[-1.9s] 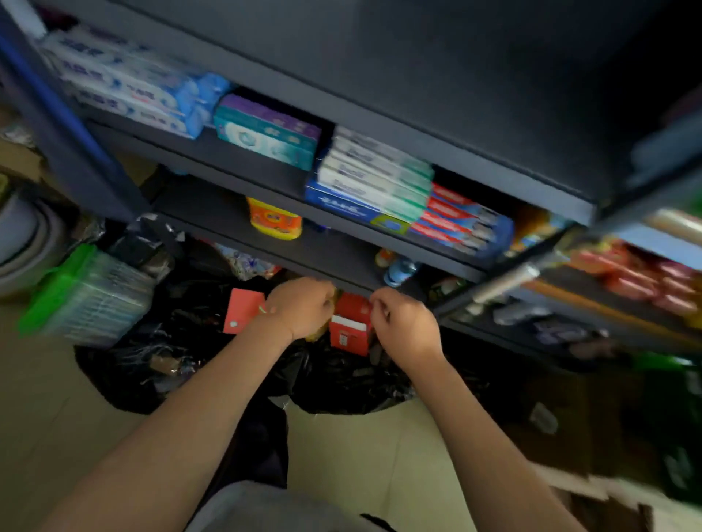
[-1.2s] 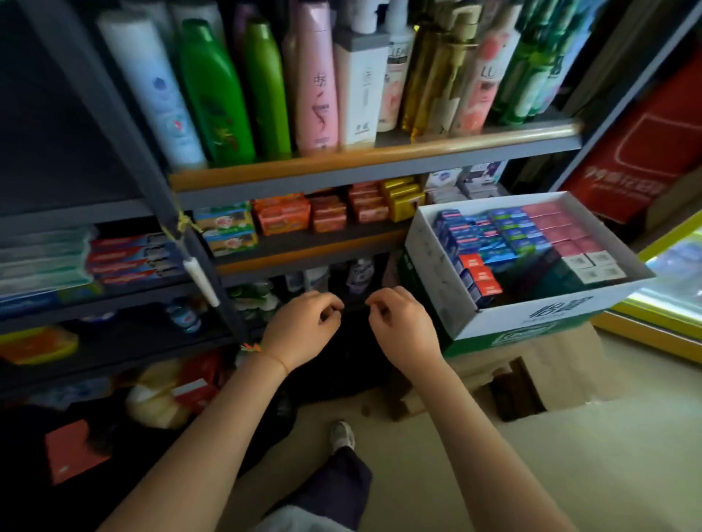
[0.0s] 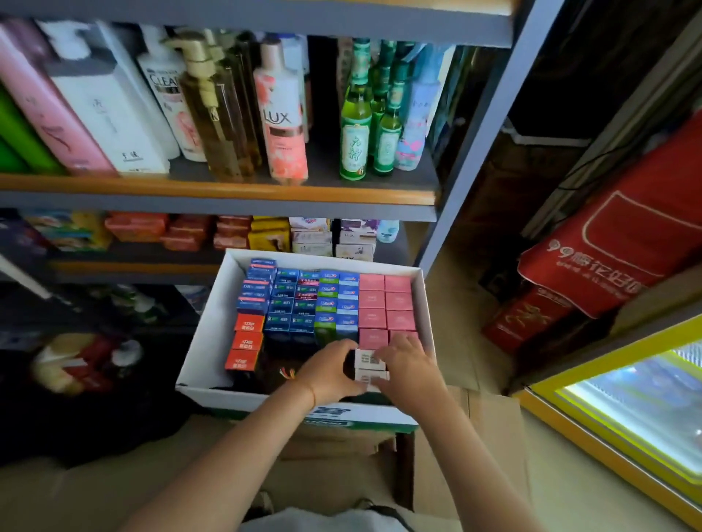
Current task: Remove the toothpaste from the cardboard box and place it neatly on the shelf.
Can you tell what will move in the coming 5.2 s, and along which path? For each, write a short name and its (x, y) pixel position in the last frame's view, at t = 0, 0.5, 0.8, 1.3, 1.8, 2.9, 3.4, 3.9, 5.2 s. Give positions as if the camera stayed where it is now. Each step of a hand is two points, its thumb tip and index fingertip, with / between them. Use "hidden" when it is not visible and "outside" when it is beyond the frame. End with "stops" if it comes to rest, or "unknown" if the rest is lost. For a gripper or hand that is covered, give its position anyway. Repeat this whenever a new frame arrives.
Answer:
teal toothpaste box: (370, 359) (359, 359) (339, 359) (285, 320) (302, 371) (22, 433) outside outside outside
teal toothpaste box: (370, 377) (366, 380) (359, 382) (356, 342) (398, 374) (73, 369) outside outside outside
left hand: (372, 384)/(366, 352) (357, 387)/(358, 351) (329, 364)/(338, 352) (262, 254)/(274, 256) (306, 326)/(323, 329) outside/(44, 382) outside outside outside
right hand: (373, 374)/(375, 348) (368, 382)/(361, 348) (370, 382)/(370, 360) (365, 332)/(368, 313) (393, 297)/(368, 315) (68, 338)/(64, 365) outside outside outside

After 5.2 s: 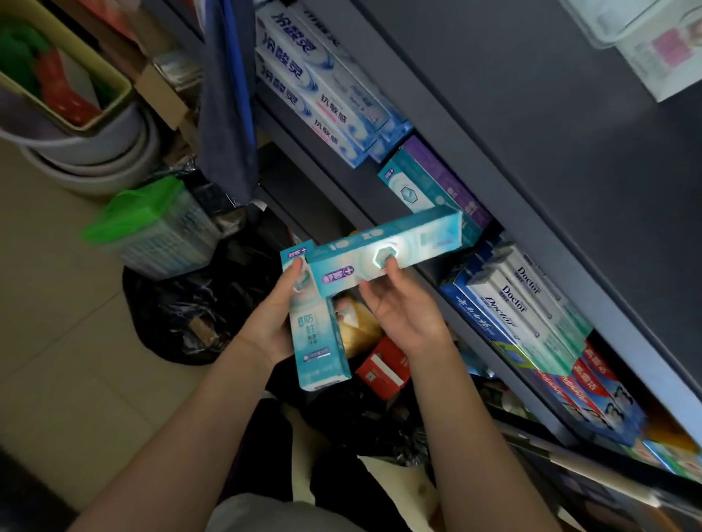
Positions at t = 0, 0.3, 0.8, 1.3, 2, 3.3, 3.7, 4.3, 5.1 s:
teal toothpaste box: (314, 320) (309, 296) (312, 282) (314, 287) (346, 292) (372, 274) (365, 255) (383, 249) (443, 177)
teal toothpaste box: (386, 249) (385, 251) (408, 223) (413, 213) (416, 220) stops
left hand: (305, 261)/(333, 273) (297, 242)/(328, 250) (318, 235)/(322, 249) (304, 238)/(323, 252) (323, 251)/(348, 257) (386, 282)/(378, 245) (338, 244)/(325, 243) (374, 215)/(347, 221) (403, 226)/(418, 186)
right hand: (381, 257)/(370, 248) (387, 259)/(369, 237) (413, 218)/(392, 226) (421, 210)/(397, 219) (347, 284)/(354, 276) (410, 266)/(393, 276) (414, 265)/(382, 286) (385, 272)/(399, 244) (450, 216)/(464, 181)

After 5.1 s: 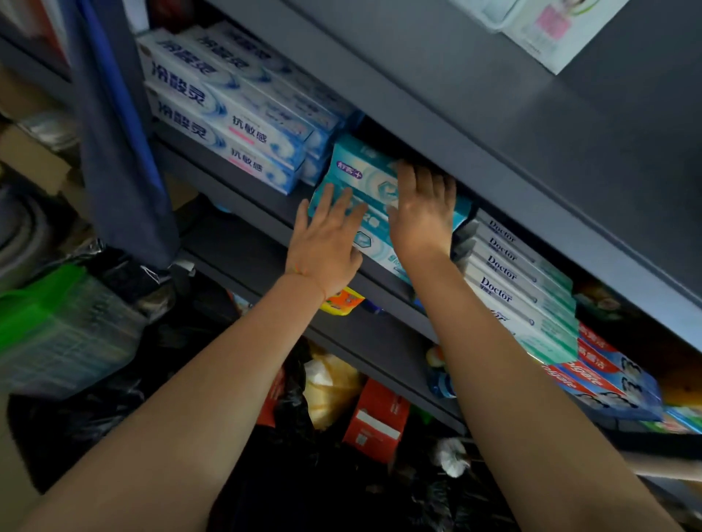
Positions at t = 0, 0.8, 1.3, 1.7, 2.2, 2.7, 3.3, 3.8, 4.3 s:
left hand: (356, 242)/(361, 196) (353, 248)/(364, 195) (363, 293)/(357, 275) outside outside outside outside outside outside
right hand: (403, 221)/(407, 180) (381, 215)/(400, 191) (424, 367)/(416, 362) outside outside outside outside outside outside

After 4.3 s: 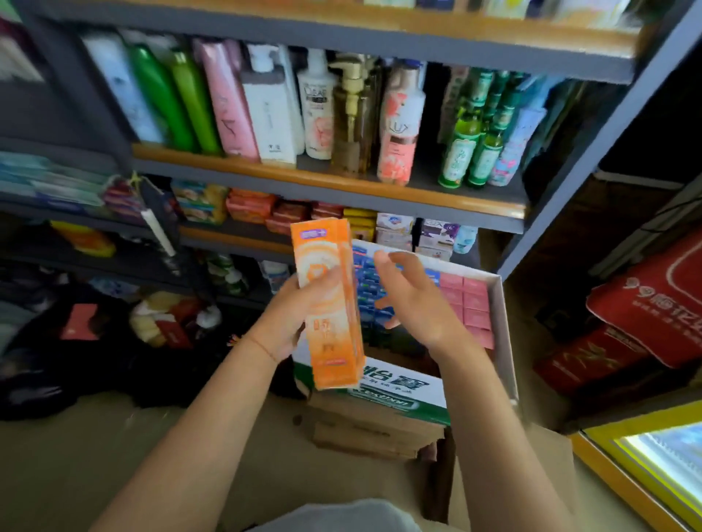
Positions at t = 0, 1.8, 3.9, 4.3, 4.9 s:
orange toothpaste box: (353, 296) outside outside outside outside
orange toothpaste box: (326, 304) outside outside outside outside
left hand: (344, 269)/(346, 267) outside outside outside outside
right hand: (379, 250)/(379, 254) outside outside unknown

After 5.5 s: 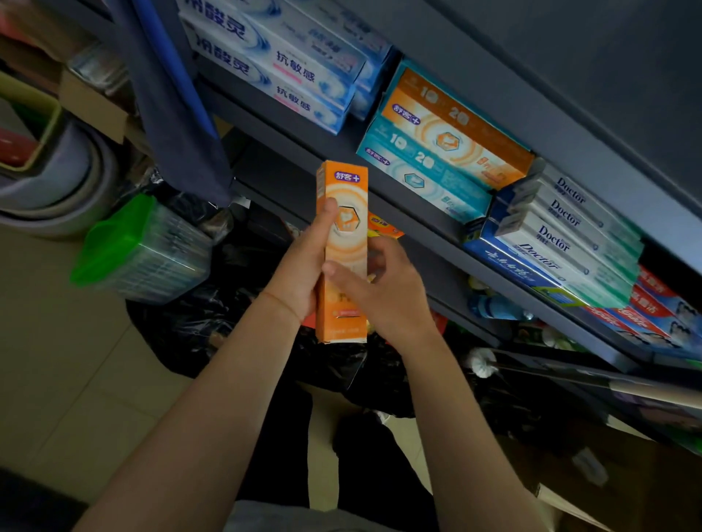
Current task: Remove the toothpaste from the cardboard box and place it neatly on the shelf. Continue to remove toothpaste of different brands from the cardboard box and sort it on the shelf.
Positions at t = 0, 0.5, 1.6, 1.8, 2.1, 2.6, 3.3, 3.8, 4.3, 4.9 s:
orange toothpaste box: (343, 252) (380, 250) (370, 258) (389, 251) (405, 228) (449, 154) stops
left hand: (334, 205)/(363, 222) (352, 208)/(373, 218) (396, 236)/(396, 222) (372, 205)/(382, 202) (351, 206)/(350, 200) (419, 117)/(385, 132) (392, 241)/(396, 251) (607, 482)/(603, 477) outside outside
right hand: (327, 263)/(353, 245) (400, 239)/(353, 246) (399, 225)/(381, 245) (426, 224)/(395, 234) (441, 227)/(407, 224) (469, 166)/(454, 179) (408, 281)/(401, 284) (661, 502)/(655, 512) outside outside

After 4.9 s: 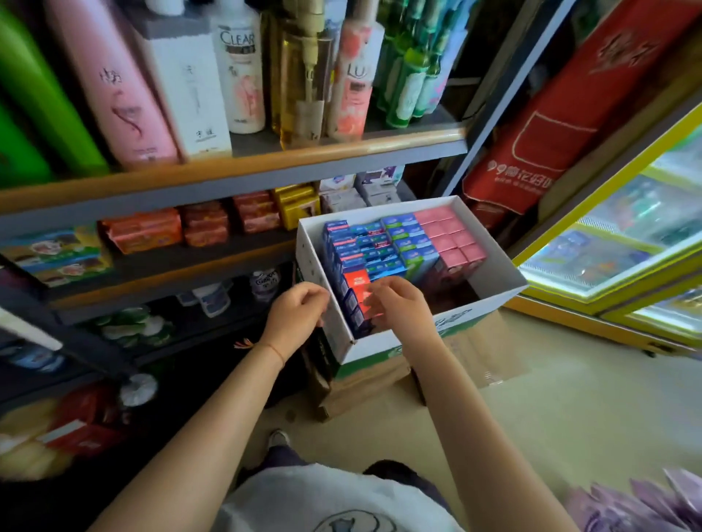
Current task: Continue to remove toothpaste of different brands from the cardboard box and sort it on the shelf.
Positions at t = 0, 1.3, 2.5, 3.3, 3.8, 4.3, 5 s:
pink toothpaste box: (452, 262) (452, 262) (434, 260) (425, 250) (211, 463) outside outside
pink toothpaste box: (473, 255) hidden (475, 251) (494, 226) (280, 386) outside outside
left hand: (323, 296)/(329, 301) (434, 281)/(426, 239) (457, 236)/(436, 237) (439, 222)/(431, 229) (209, 417)/(228, 419) outside outside
right hand: (373, 290)/(367, 295) (457, 278)/(454, 256) (472, 276)/(475, 260) (490, 156)/(480, 155) (253, 293)/(257, 311) outside outside

